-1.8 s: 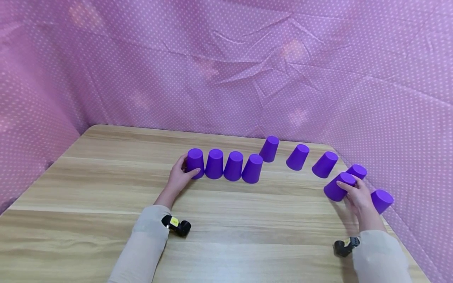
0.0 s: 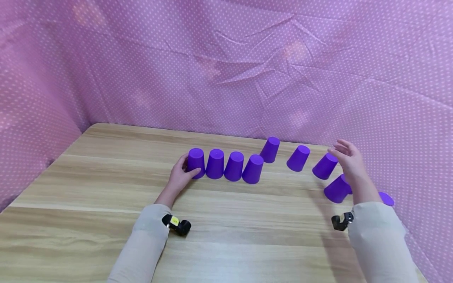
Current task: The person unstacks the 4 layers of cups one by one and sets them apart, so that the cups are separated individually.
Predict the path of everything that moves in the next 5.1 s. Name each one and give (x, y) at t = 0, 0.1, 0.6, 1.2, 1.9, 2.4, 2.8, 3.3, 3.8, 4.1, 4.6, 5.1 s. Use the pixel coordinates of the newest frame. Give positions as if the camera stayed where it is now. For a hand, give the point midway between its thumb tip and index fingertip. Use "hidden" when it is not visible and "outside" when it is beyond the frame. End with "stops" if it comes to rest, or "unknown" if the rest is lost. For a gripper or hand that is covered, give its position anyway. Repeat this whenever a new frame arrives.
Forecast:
purple plastic cup: (253, 169) (253, 169) (253, 169) (253, 169) (253, 169) (253, 169) (253, 169) (254, 169) (258, 167) (266, 165) (281, 165) (294, 166)
right hand: (329, 144) (323, 142) (301, 141) (277, 149) (259, 158) (254, 162) (252, 162) (253, 162) (258, 159) (267, 158) (281, 159) (295, 160)

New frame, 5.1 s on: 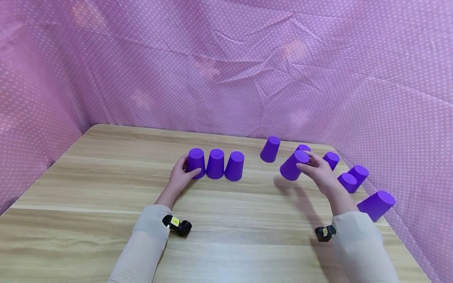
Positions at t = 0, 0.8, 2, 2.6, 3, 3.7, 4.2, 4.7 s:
purple plastic cup: (294, 165) (310, 173) (305, 176) stops
right hand: (295, 159) (307, 166) (306, 168) (309, 168) (311, 163) (315, 149) (307, 139) (287, 138)

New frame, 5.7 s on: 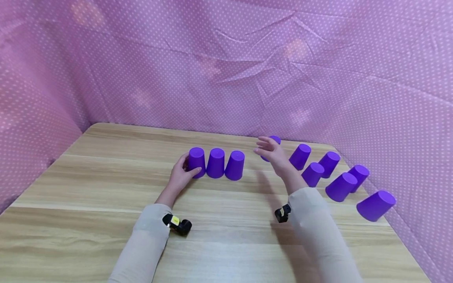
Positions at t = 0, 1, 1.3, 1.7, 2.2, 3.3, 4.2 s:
purple plastic cup: (235, 165) (235, 165) (234, 165) (236, 164) (244, 162) (278, 162) (284, 169)
right hand: (254, 144) (231, 157) (231, 157) (233, 156) (244, 153) (278, 154) (283, 159)

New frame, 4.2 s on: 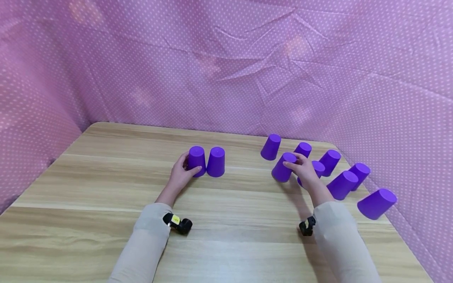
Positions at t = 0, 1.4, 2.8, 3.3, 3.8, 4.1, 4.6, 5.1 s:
purple plastic cup: (216, 162) (216, 162) (216, 162) (216, 162) (216, 162) (216, 162) (219, 162) (232, 161)
right hand: (283, 158) (289, 147) (237, 144) (220, 153) (213, 155) (212, 155) (216, 155) (232, 154)

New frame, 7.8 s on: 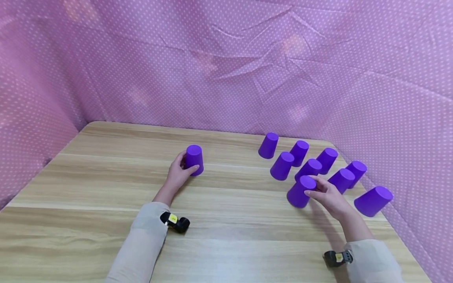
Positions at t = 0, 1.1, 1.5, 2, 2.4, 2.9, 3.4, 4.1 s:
purple plastic cup: (195, 160) (194, 159) (200, 156) (223, 154) (236, 149) (247, 153) (252, 157) hidden
left hand: (190, 157) (190, 156) (195, 153) (219, 151) (233, 147) (244, 150) (250, 154) unknown

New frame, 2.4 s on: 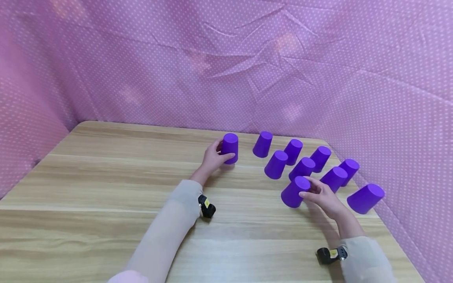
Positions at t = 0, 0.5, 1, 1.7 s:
purple plastic cup: (230, 149) (240, 152) (246, 156) hidden
left hand: (226, 146) (238, 149) (244, 154) unknown

